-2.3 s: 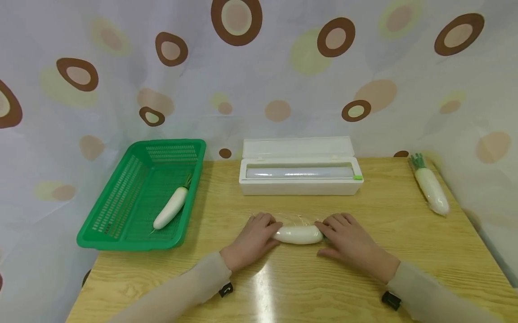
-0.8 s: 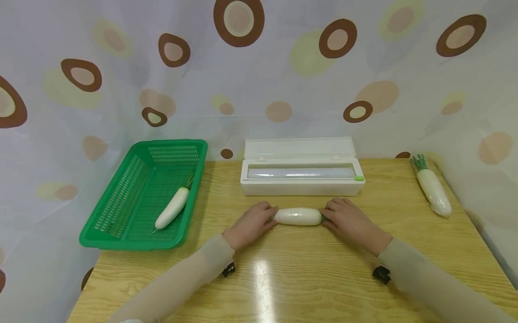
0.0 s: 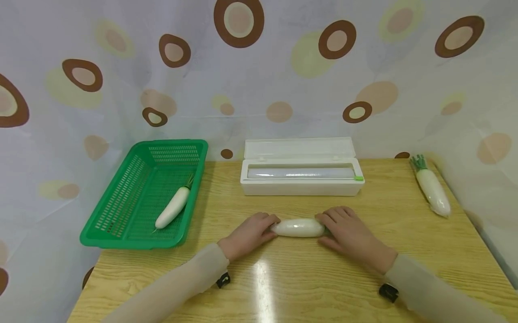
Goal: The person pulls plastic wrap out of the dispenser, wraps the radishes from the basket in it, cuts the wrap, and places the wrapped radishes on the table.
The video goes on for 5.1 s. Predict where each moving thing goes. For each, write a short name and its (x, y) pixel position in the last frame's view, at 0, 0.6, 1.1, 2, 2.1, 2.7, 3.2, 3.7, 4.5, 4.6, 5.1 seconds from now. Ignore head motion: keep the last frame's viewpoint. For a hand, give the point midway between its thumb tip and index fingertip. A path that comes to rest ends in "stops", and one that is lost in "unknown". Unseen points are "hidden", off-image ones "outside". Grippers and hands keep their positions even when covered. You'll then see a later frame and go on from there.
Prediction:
white radish wrapped in plastic film: (299, 228) (300, 225) (301, 231) (300, 217) (300, 218) (302, 226) stops
left hand: (284, 225) (283, 222) (284, 230) (284, 214) (284, 215) (281, 219) (269, 225) (282, 220) (281, 217) (284, 219) (288, 224)
right hand: (321, 225) (320, 224) (321, 225) (321, 215) (321, 215) (324, 223) stops

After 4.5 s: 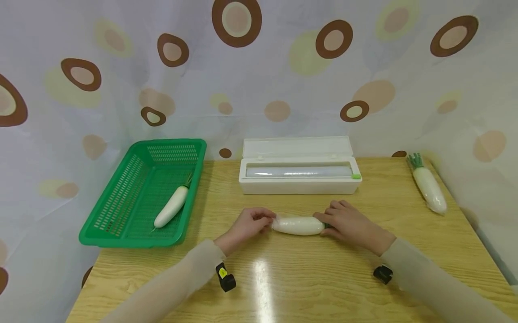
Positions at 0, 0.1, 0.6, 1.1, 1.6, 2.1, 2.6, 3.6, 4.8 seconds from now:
right hand: (321, 222) (321, 222) (320, 221) (321, 221) (321, 219) (342, 216) (343, 218) (336, 212) (325, 210)

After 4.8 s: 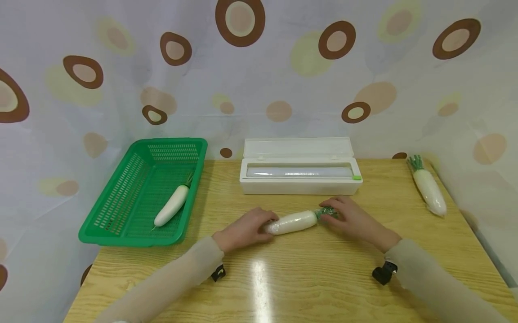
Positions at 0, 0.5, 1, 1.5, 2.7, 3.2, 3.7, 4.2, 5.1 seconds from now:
white radish wrapped in plastic film: (295, 222) (300, 228) (307, 238) (315, 240) (352, 209) (404, 184) (403, 187) stops
left hand: (283, 226) (288, 228) (298, 237) (304, 241) (278, 225) (273, 223) (269, 224) stops
right hand: (325, 210) (326, 215) (322, 209) (319, 215) (354, 206) (403, 179) (403, 181) (400, 179) (399, 179)

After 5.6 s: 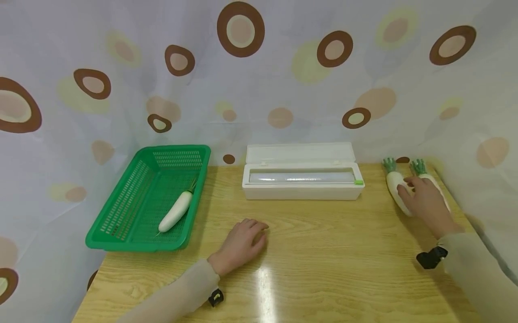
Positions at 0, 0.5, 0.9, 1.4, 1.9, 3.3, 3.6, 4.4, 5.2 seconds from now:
sheet of clear plastic wrap: hidden hidden hidden hidden (302, 183) (302, 178) (302, 175) (302, 166) (304, 157)
left hand: (273, 229) (272, 226) (268, 208) (261, 179) (261, 181) (262, 174) (260, 169) (254, 153) (249, 136)
right hand: (401, 182) (374, 203) (364, 211) (359, 181) (353, 183) (350, 174) (351, 170) (360, 152) (368, 136)

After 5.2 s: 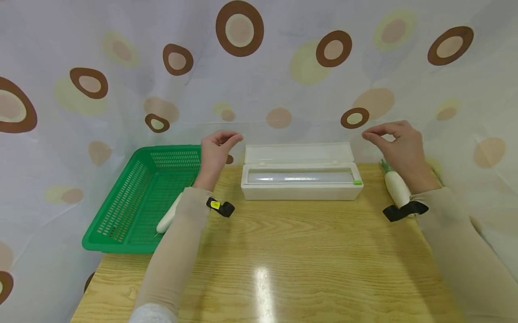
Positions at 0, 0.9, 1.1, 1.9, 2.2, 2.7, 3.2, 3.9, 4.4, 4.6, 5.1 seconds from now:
sheet of clear plastic wrap: (303, 157) (304, 150) (304, 154) (294, 193) (295, 212) (296, 227) (296, 229) (295, 227) (296, 229) (297, 229) (301, 229)
left hand: (248, 136) (242, 124) (239, 132) (228, 186) (233, 221) (243, 258) (248, 260) (252, 256) (252, 252) (252, 253) (253, 245)
right hand: (367, 136) (377, 124) (379, 132) (370, 213) (373, 245) (365, 268) (351, 270) (351, 261) stops

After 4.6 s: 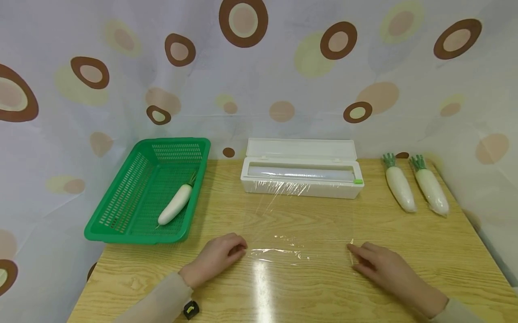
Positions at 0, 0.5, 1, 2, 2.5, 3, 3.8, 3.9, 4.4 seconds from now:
white radish with green stalks: (176, 204) (176, 204) (176, 204) (178, 201) (170, 193) (168, 167) (276, 212) (285, 224) (302, 243)
left hand: (253, 246) (254, 239) (205, 158) (195, 193) (184, 185) (175, 160) (284, 212) (295, 222) (311, 242)

